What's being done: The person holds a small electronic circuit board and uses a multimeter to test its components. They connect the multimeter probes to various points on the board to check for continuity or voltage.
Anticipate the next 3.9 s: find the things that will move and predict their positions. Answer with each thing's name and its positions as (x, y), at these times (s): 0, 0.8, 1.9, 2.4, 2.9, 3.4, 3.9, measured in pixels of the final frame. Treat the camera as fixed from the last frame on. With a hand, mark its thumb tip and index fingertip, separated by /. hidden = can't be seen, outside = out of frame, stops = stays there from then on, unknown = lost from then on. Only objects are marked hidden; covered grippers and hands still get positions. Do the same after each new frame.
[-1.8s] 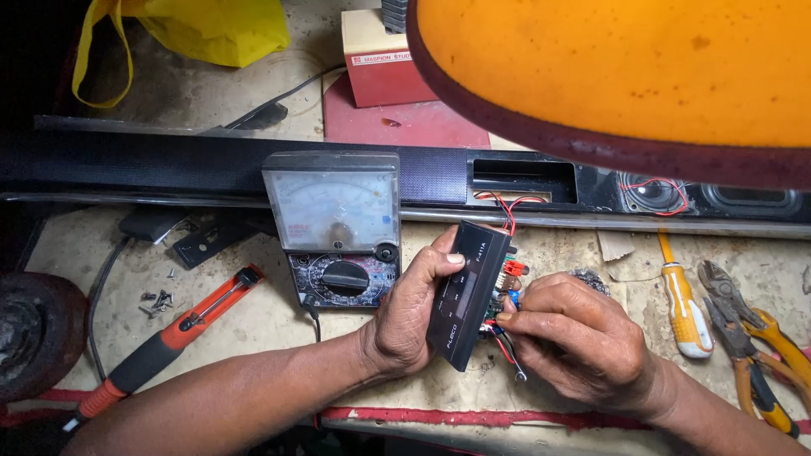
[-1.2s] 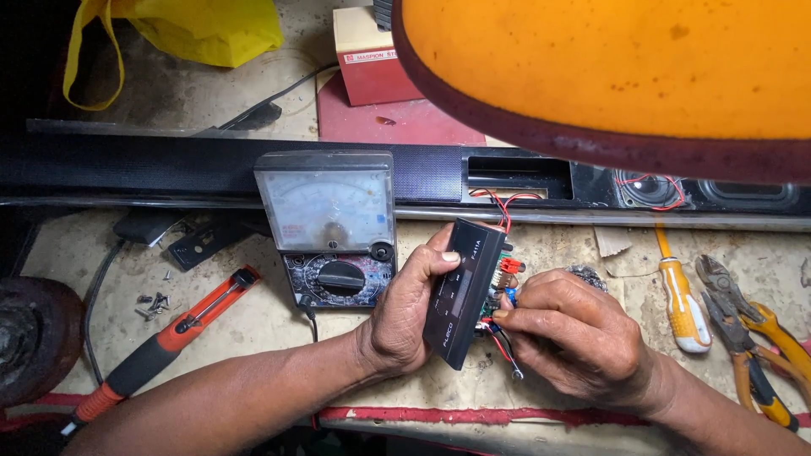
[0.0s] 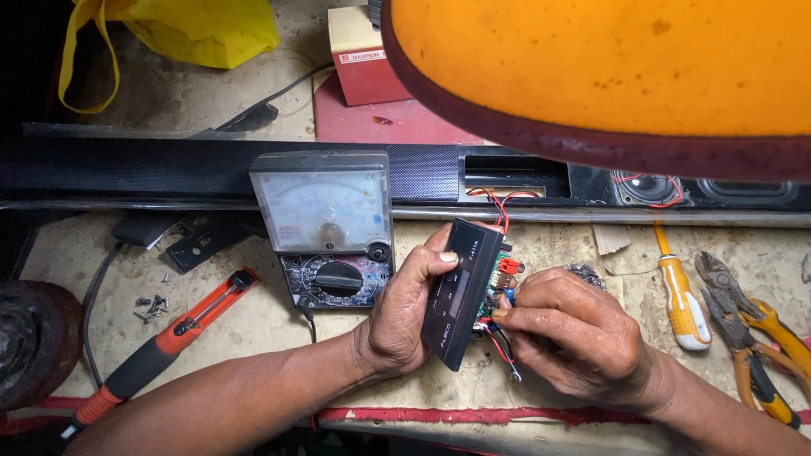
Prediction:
right hand: (510, 327)/(501, 316) (545, 310)/(538, 299) (530, 307)/(541, 286) (536, 327)/(514, 313) (525, 335)/(517, 322) (525, 333)/(511, 315) (534, 332)/(512, 318)

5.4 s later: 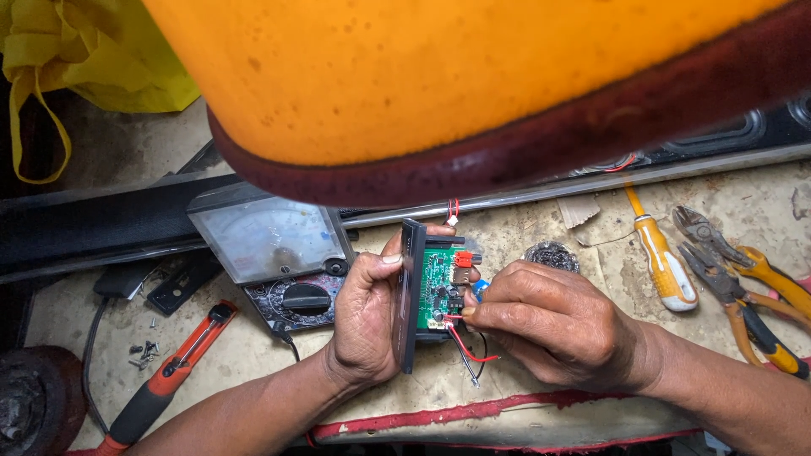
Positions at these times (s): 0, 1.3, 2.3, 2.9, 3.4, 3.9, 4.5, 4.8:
left hand: (400, 257)/(449, 232) (402, 260)/(449, 234) (402, 258)/(450, 236) (402, 259)/(449, 235) (419, 261)/(463, 231) (427, 256)/(462, 231) stops
right hand: (481, 332)/(468, 313) (483, 330)/(472, 315) (483, 328)/(475, 312) (481, 332)/(476, 314) (486, 331)/(484, 317) (489, 327)/(485, 311) stops

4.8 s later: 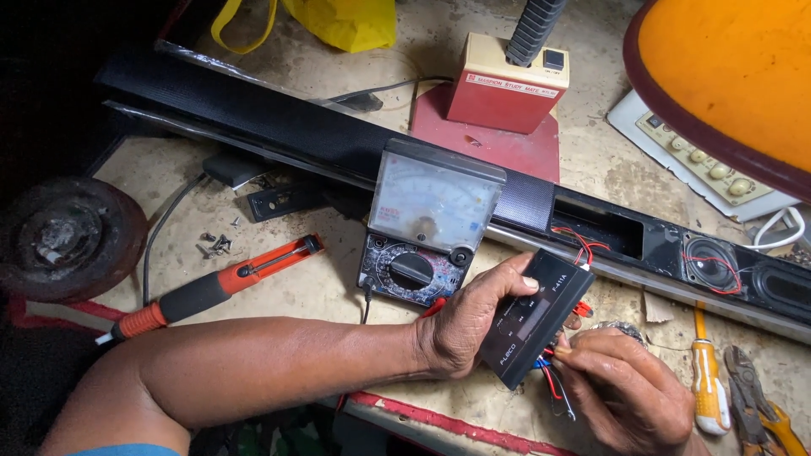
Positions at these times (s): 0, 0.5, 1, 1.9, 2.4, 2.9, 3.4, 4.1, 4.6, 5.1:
left hand: (532, 282)/(567, 273) (535, 283)/(568, 277) (532, 282)/(565, 274) (516, 268)/(565, 266) (523, 251)/(574, 266) (514, 249)/(571, 262) (515, 252)/(572, 259) (517, 251)/(573, 257) (517, 251)/(573, 258) (520, 251)/(579, 265)
right hand: (557, 368)/(564, 354) (556, 367)/(566, 355) (559, 365)/(564, 353) (640, 362)/(627, 321) (646, 237)/(639, 227) (629, 234)/(631, 226) (617, 231)/(638, 202) (616, 232)/(630, 207) stops

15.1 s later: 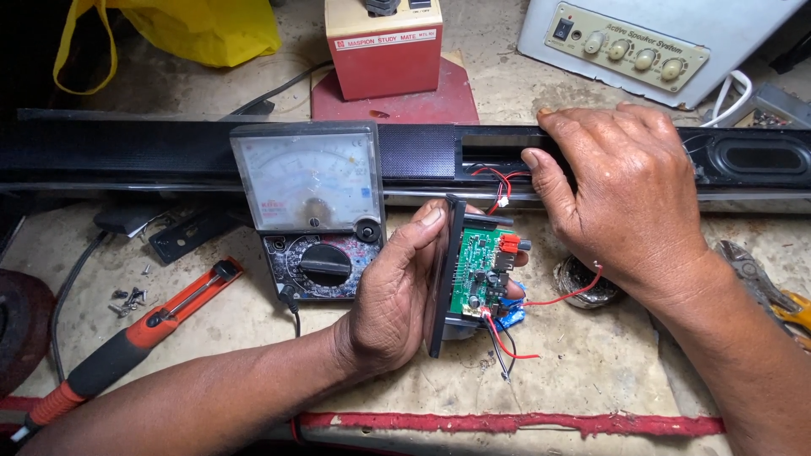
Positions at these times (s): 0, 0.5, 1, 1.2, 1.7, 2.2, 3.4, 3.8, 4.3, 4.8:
green circuit board module with black faceplate: (469, 275) (470, 277) (470, 277) (470, 277) (469, 276) (475, 276) (494, 281) (517, 256) (524, 248) (529, 251)
left hand: (436, 208)/(497, 214) (440, 210)/(495, 218) (439, 210)/(498, 214) (440, 212)/(494, 216) (439, 211)/(489, 219) (453, 232)/(483, 199) (496, 265)/(481, 212) (440, 233)/(468, 208) (480, 265)/(460, 209) (489, 275)/(464, 212)
right hand: (529, 152)/(540, 120) (529, 152)/(540, 120) (529, 152)/(540, 120) (529, 152)/(540, 120) (529, 152)/(543, 121) (530, 151)/(541, 120) (527, 261)/(505, 198) (552, 216)/(523, 175) (561, 194)/(529, 163) (562, 199)/(525, 171)

